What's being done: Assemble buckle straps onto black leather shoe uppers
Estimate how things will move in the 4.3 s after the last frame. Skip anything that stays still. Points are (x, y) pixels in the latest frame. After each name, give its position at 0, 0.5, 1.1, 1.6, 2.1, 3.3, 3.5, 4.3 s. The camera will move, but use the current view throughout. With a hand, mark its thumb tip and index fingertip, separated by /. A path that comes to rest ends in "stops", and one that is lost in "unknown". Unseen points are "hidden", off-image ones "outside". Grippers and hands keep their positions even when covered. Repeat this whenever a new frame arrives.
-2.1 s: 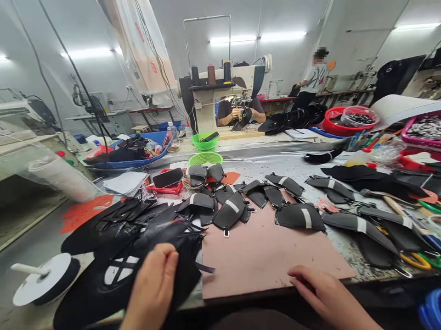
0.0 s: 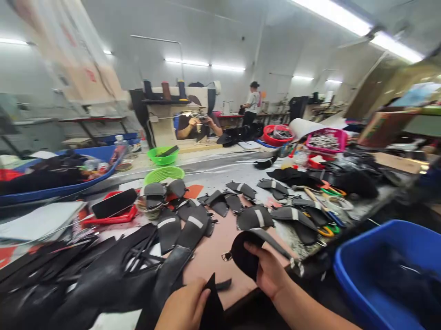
black leather shoe upper with straps: (178, 280) (196, 269) (192, 299) (188, 307) (186, 310) (184, 308) (183, 309) (192, 299)
black leather heel piece with buckles: hidden (264, 247) (266, 241) (262, 246) (259, 246) (253, 250) (253, 249) (250, 241)
left hand: (207, 290)/(212, 295) (229, 277)/(230, 270) (240, 286)/(238, 280) (239, 294)/(241, 285) (235, 298)/(240, 287) (238, 279)/(238, 287) (237, 274)/(236, 285) (242, 268)/(230, 266)

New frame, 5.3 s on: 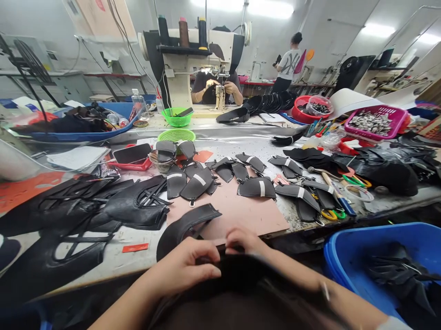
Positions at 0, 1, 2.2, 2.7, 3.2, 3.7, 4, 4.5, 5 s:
black leather shoe upper with straps: (186, 234) (195, 304) (189, 304) (190, 305) (202, 282) (214, 278) (215, 275) (210, 270) (208, 271)
black leather heel piece with buckles: (276, 280) (235, 285) (233, 287) (238, 288) (215, 213) (212, 213) (209, 213) (205, 211) (204, 208)
left hand: (221, 266)/(218, 268) (194, 265)/(206, 271) (199, 266)/(203, 266) (201, 265)/(207, 266) (202, 251)/(204, 258) (211, 254)/(212, 261) (209, 252)/(210, 259) (206, 248)/(206, 255) (203, 247)/(206, 254)
right hand: (225, 244)/(223, 238) (221, 239)/(213, 244) (218, 250)/(209, 257) (215, 249)/(209, 259) (216, 253)/(214, 243) (223, 257)/(228, 256) (218, 262)/(225, 252) (220, 246)/(222, 248) (218, 253)/(222, 253)

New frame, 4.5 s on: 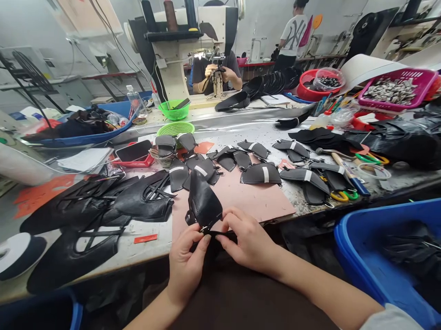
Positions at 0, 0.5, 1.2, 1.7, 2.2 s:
black leather shoe upper with straps: (212, 257) (210, 258) (213, 255) (214, 247) (216, 244)
left hand: (207, 237)/(208, 243) (204, 236)/(207, 242) (210, 231)/(211, 236) (208, 233)/(210, 234) (212, 227)/(219, 218)
right hand: (221, 234)/(223, 235) (219, 241)/(222, 241) (217, 228)/(218, 233) (219, 224)/(223, 213) (221, 220)/(233, 211)

